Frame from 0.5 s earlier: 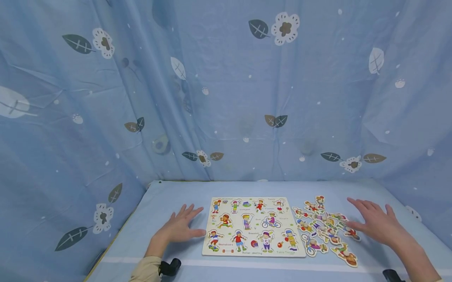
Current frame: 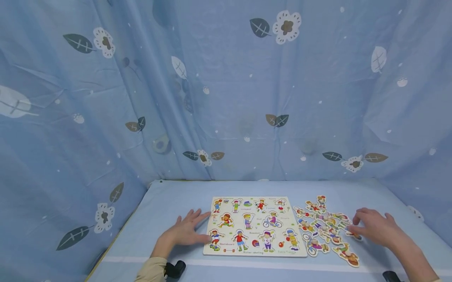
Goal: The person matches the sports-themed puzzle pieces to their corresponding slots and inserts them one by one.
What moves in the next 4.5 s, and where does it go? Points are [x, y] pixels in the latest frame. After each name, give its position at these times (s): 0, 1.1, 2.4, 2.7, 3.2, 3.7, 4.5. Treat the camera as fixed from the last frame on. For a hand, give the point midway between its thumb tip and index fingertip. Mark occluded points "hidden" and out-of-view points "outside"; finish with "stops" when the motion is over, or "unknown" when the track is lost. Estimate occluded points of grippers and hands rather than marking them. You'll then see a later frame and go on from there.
roller-skating child puzzle piece, red shirt: [353, 233] [352, 234] [346, 227] [346, 226] [347, 225] [346, 223] [344, 222]

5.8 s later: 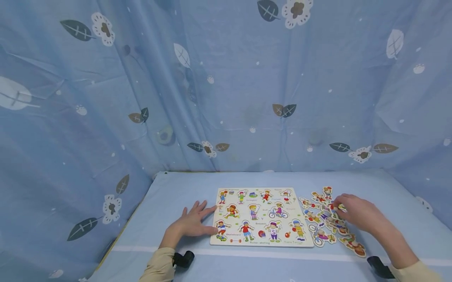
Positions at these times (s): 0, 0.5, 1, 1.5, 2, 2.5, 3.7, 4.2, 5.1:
roller-skating child puzzle piece, red shirt: [336, 210] [328, 208] [318, 208] [304, 210] [291, 215] [282, 219] [265, 226] [260, 227] [252, 229]
right hand: [334, 213] [325, 213] [315, 213] [303, 214] [289, 217] [280, 221] [263, 227] [258, 226] [249, 229]

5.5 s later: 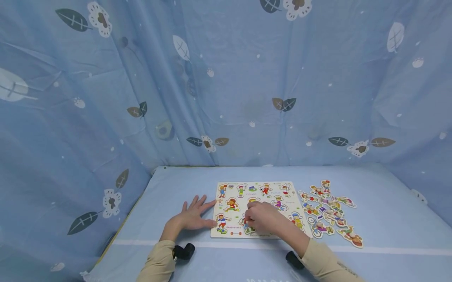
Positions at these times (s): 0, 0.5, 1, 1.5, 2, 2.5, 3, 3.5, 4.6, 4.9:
right hand: [246, 225] [244, 226] [246, 228] [246, 229] [246, 226] [252, 217] [264, 203] [273, 196] [312, 174] [319, 174]

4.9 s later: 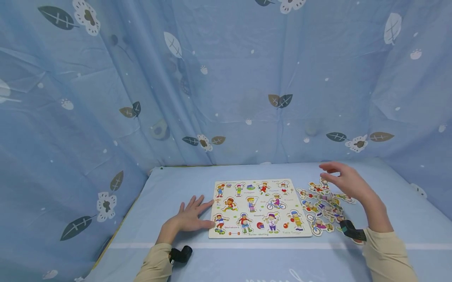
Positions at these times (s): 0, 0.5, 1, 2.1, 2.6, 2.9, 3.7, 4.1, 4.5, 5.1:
small child puzzle piece, green shirt: [344, 197] [344, 197] [344, 197] [344, 197] [343, 196] [343, 196] [341, 194] [340, 194] [340, 194] [338, 191]
right hand: [318, 171] [326, 174] [333, 180] [339, 190] [341, 196] [341, 197] [342, 195] [341, 195] [342, 195] [338, 191]

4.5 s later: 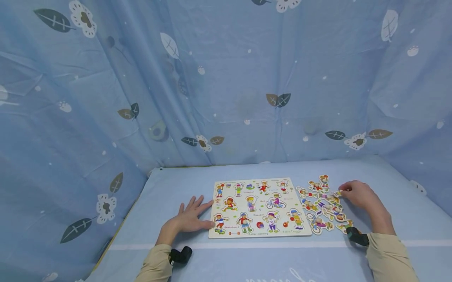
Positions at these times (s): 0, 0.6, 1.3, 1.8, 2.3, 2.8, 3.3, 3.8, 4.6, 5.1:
small child puzzle piece, green shirt: [339, 193] [337, 189] [328, 183] [320, 180] [305, 177] [285, 179] [267, 177] [254, 179] [238, 189] [238, 190]
right hand: [341, 193] [337, 190] [328, 183] [317, 179] [304, 176] [283, 178] [265, 175] [250, 177] [235, 188] [233, 191]

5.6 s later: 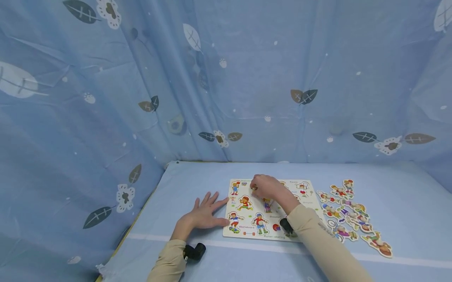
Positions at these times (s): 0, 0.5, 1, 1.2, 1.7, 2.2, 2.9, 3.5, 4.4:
right hand: [249, 192] [250, 193] [250, 192] [250, 193] [248, 190] [250, 189] [266, 188] [286, 184] [318, 177]

